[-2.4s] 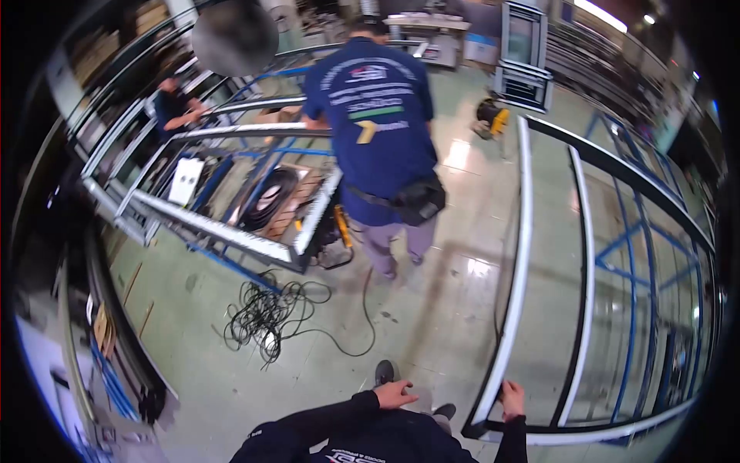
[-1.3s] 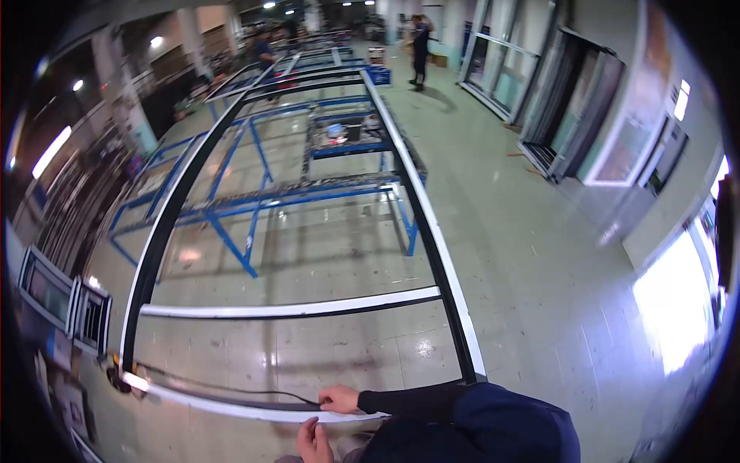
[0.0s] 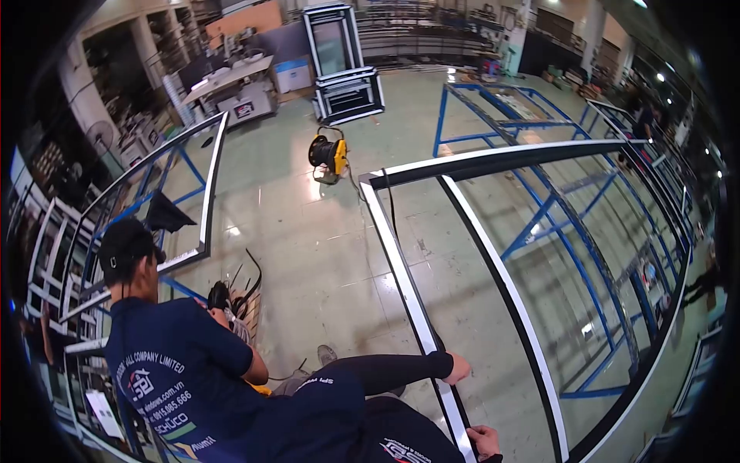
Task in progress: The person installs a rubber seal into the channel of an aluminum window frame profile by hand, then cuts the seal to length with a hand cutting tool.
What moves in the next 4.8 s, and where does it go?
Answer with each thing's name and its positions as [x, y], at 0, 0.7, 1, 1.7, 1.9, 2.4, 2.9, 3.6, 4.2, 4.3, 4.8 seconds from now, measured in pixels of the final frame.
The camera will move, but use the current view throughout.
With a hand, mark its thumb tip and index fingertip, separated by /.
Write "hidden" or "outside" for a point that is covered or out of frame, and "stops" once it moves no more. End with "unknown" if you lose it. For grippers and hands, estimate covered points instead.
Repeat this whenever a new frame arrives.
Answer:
black rubber seal strip: [437, 341] [442, 358] [442, 352] [451, 361] [454, 362] [454, 375] [458, 383] [466, 412] [478, 426] [479, 429] [483, 435]
left hand: [452, 379]/[454, 380] [453, 394]/[456, 390] [459, 400]/[454, 393] [464, 415]/[457, 407] [466, 418]/[458, 410] [468, 428]/[461, 420] [472, 439]/[464, 430] [483, 462]/[473, 456] outside/[476, 461] outside outside
right hand: [468, 431]/[466, 431] [459, 410]/[457, 414] [458, 407]/[456, 411] [466, 420]/[462, 427] [468, 425]/[465, 433] [473, 438]/[468, 447] [478, 451]/[474, 458] outside outside stops

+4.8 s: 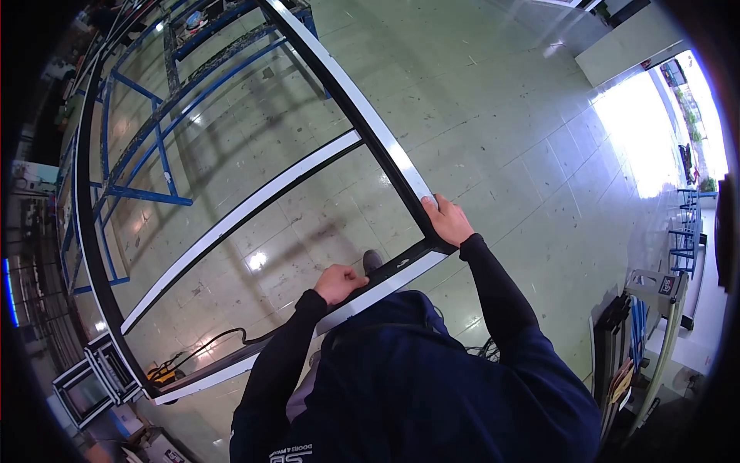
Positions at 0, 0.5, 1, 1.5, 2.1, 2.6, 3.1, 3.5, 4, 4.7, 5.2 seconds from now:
black rubber seal strip: [277, 331] [282, 327] [284, 327] [280, 331] [247, 345] [218, 365] [194, 376] [193, 376] [192, 377] [201, 373] [208, 370]
left hand: [367, 280]/[354, 285] [406, 256]/[397, 261] [414, 249]/[396, 262] [355, 285]/[350, 290] [282, 331]/[280, 328] [211, 367]/[211, 365] [188, 378]/[189, 377] [188, 378]/[188, 375] [190, 379]/[191, 375] [196, 375]/[198, 372] [204, 371]/[206, 369]
right hand: [426, 199]/[435, 209] [426, 199]/[436, 210] [426, 199]/[436, 209] [427, 200]/[433, 194] [297, 324]/[296, 317] [226, 362]/[228, 356] [204, 373]/[206, 367] [197, 375]/[201, 370] [194, 378]/[203, 373] [203, 375]/[214, 370] [209, 371]/[220, 365]

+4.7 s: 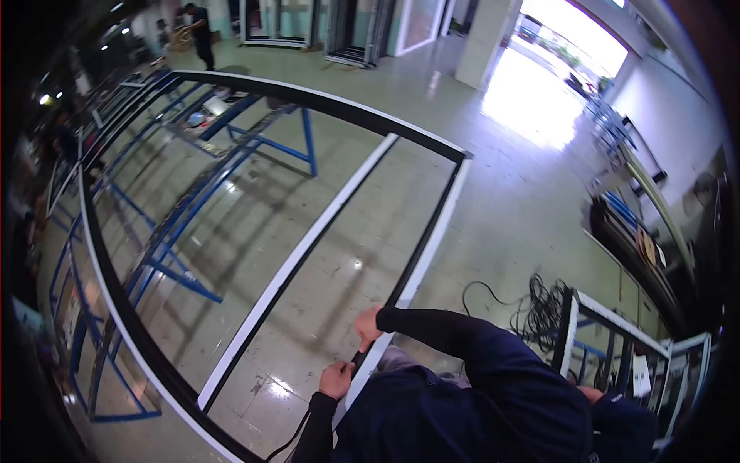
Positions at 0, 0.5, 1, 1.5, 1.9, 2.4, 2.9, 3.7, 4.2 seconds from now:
black rubber seal strip: [357, 359] [367, 343] [373, 330] [377, 323] [378, 322] [378, 322] [375, 330] stops
left hand: [352, 366]/[349, 370] [364, 346]/[362, 350] stops
right hand: [364, 353]/[373, 339] [372, 336]/[379, 325] [385, 310]/[391, 304] [419, 245]/[423, 240] [441, 202]/[441, 190] [451, 178]/[453, 170] [451, 180]/[450, 174] [448, 187]/[449, 183] [445, 194]/[447, 187]

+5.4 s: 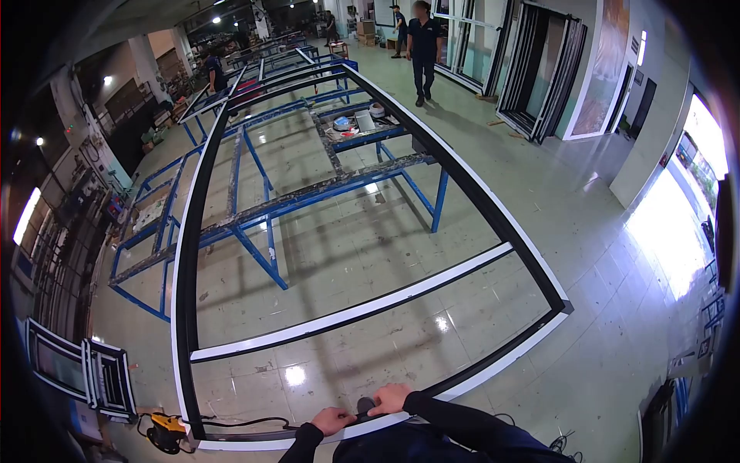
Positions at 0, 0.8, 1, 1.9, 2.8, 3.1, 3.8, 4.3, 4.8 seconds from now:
black rubber seal strip: [361, 418] [467, 375] [509, 352] [430, 398] [440, 390] [407, 410] outside hidden hidden
left hand: [355, 419]/[349, 420] [456, 379]/[449, 381] [498, 354]/[490, 356] [545, 319]/[534, 325] [429, 393]/[420, 394] [398, 397]/[390, 399] outside outside outside
right hand: [373, 412]/[384, 406] [534, 342]/[535, 344] [533, 341]/[530, 345] [530, 343]/[531, 346] [533, 343]/[540, 341] [518, 329]/[516, 323] outside outside outside

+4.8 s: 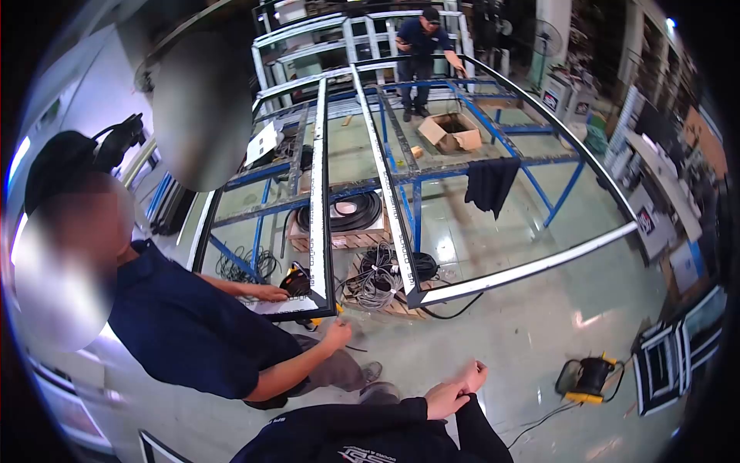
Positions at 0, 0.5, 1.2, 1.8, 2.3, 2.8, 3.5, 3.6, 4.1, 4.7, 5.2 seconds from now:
yellow and black hand cutter: hidden hidden hidden hidden hidden hidden hidden hidden [237, 144] [269, 157] [225, 133]
left hand: [467, 401]/[465, 393] [510, 361]/[508, 357] [426, 387]/[426, 385] [261, 413]/[264, 416] [198, 385]/[199, 389] [147, 327]/[148, 330] [159, 254]/[161, 257] [162, 241]/[164, 243] [191, 171]/[191, 173] [203, 165]/[204, 169] [230, 151]/[231, 154]
right hand: [472, 359]/[475, 362] [500, 328]/[500, 335] [402, 368]/[410, 365] [336, 410]/[345, 407] [266, 395]/[274, 395] [187, 337]/[194, 343] [175, 207]/[179, 211] [183, 213]/[186, 215] [231, 150]/[235, 151] [264, 162]/[268, 163] [225, 134]/[227, 137]

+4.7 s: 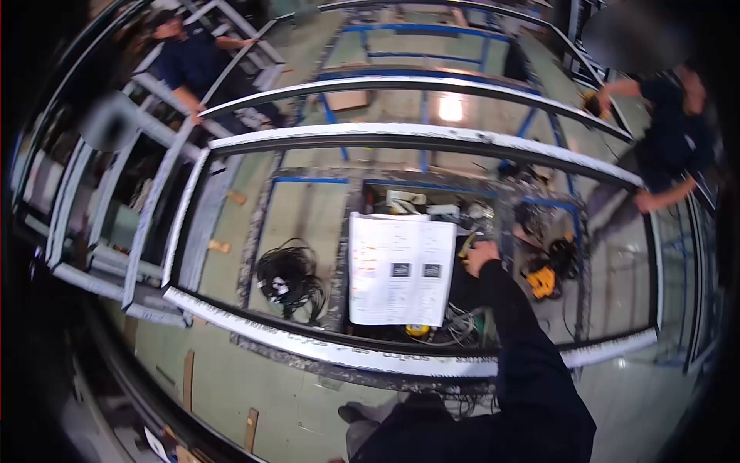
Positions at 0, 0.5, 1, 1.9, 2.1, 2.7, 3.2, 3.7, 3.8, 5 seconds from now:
yellow and black hand cutter: [467, 245] [503, 317] outside hidden hidden hidden hidden hidden hidden hidden
left hand: [338, 453]/[338, 451] [301, 388]/[303, 387] [327, 392]/[329, 384] outside outside unknown
right hand: [467, 262]/[469, 256] [500, 321]/[505, 313] outside unknown

